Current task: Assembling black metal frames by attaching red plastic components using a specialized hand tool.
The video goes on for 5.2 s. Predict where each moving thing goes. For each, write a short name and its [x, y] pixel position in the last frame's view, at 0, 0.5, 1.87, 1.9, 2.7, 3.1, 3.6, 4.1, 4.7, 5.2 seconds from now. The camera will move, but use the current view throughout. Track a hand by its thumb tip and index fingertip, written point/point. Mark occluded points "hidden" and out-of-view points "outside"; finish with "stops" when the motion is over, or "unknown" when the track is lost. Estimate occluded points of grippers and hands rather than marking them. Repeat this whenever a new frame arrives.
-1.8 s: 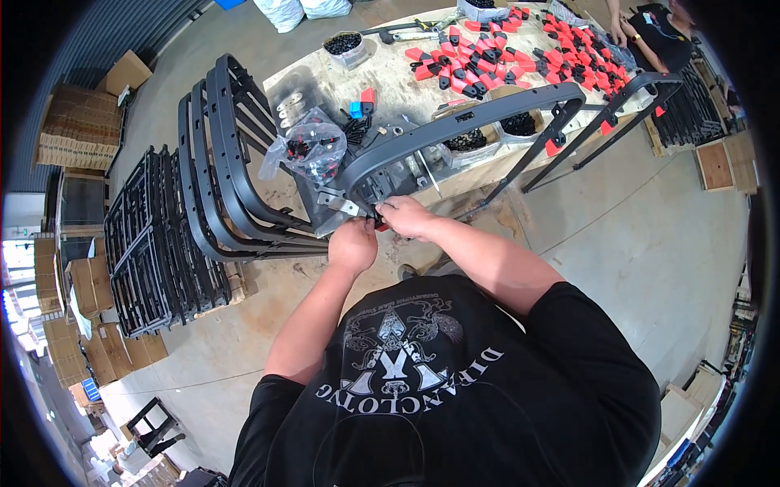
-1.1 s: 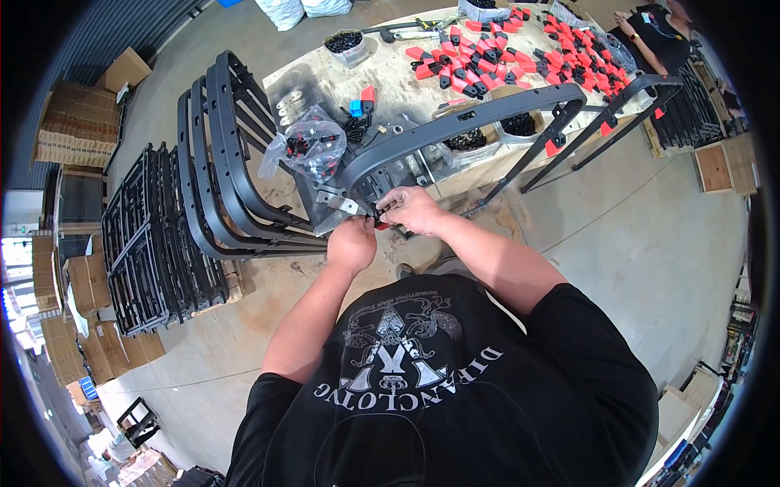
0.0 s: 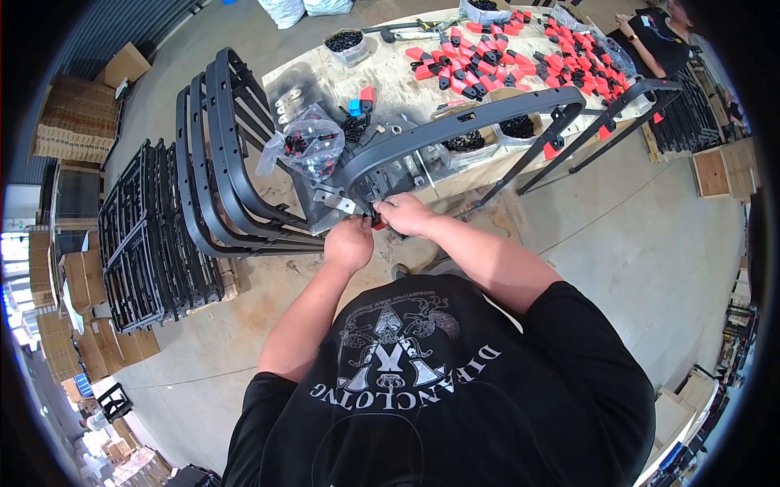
yellow-and-black T-handle hex key: [423, 166] [423, 166] [423, 166] [423, 166] [423, 166] [423, 166] [423, 166] [403, 135] [415, 213] [372, 266]
metal ratchet wrench: [413, 168] [413, 168] [413, 168] [413, 168] [413, 168] [413, 168] [413, 168] [424, 191] [440, 228] [479, 207]
left hand: [368, 219]/[363, 227] [368, 220]/[363, 227] [370, 218]/[367, 228] [370, 218]/[367, 227] [371, 219]/[365, 227] [372, 218]/[366, 227] [368, 222]/[364, 230] [362, 253]/[362, 261] [388, 244]/[388, 245] [378, 240]/[364, 240]
right hand: [377, 206]/[383, 216] [377, 204]/[381, 214] [379, 203]/[381, 209] [379, 203]/[381, 208] [392, 218]/[396, 224] [459, 227]/[459, 233] [427, 194]/[432, 198] [404, 173]/[406, 174] [458, 229]/[446, 212] [492, 211]/[487, 198]

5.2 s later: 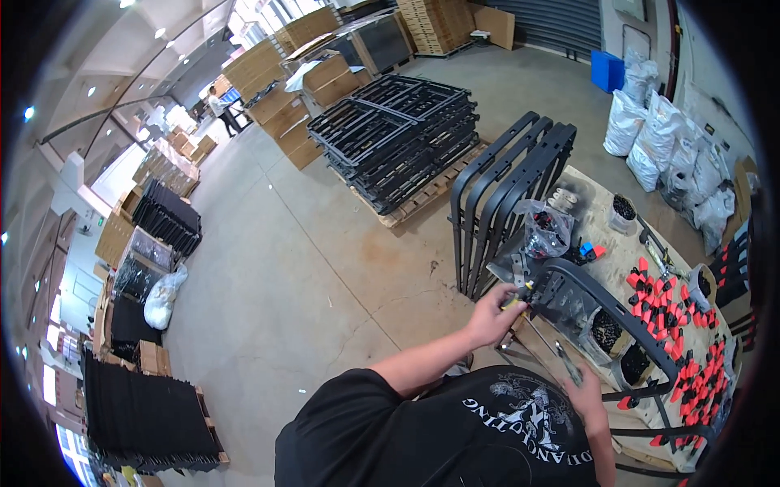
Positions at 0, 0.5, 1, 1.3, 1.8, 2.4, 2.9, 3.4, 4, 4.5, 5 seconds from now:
yellow-and-black T-handle hex key: [518, 301] [485, 296] [506, 283] [505, 278] [506, 280] [507, 278] [507, 279] [509, 279] [508, 282] [510, 280] [515, 282]
metal ratchet wrench: [569, 364] [578, 353] [560, 370] [544, 373] [524, 372] [524, 339] [530, 357] [532, 365] [532, 334] [509, 323] [524, 315]
left hand: [523, 305]/[517, 297] [487, 291]/[485, 290] [514, 290]/[510, 281] [516, 286]/[511, 284] [513, 294]/[515, 287] [513, 292]/[513, 285] [513, 293]/[513, 285] [512, 290]/[512, 283] [516, 288]/[514, 286] [516, 288]/[513, 288] [521, 291]/[515, 291]
right hand: [567, 380]/[574, 372] [566, 359]/[573, 348] [551, 379]/[555, 379] [534, 381]/[541, 382] [515, 379]/[521, 386] [515, 349]/[523, 352] [521, 364]/[527, 368] [521, 373]/[526, 376] [523, 341]/[529, 344] [515, 313]/[515, 316] [519, 317]/[521, 319]

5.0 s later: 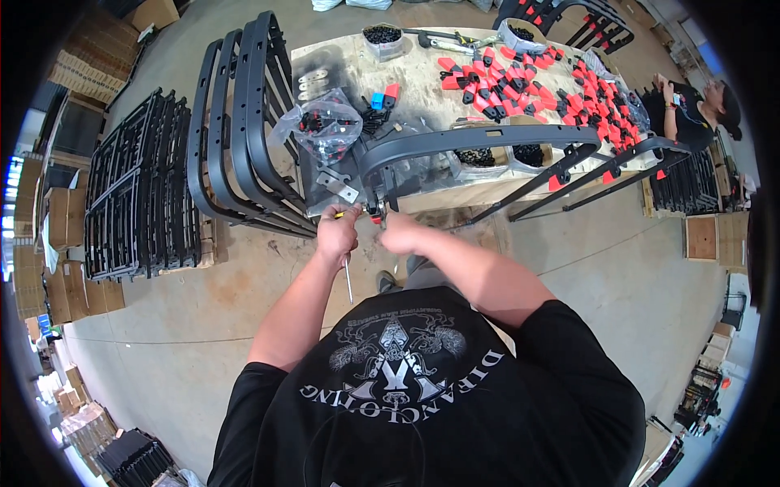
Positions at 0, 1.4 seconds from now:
metal ratchet wrench: [385, 228] [384, 247]
right hand: [380, 228]/[384, 226] [369, 237]/[371, 245]

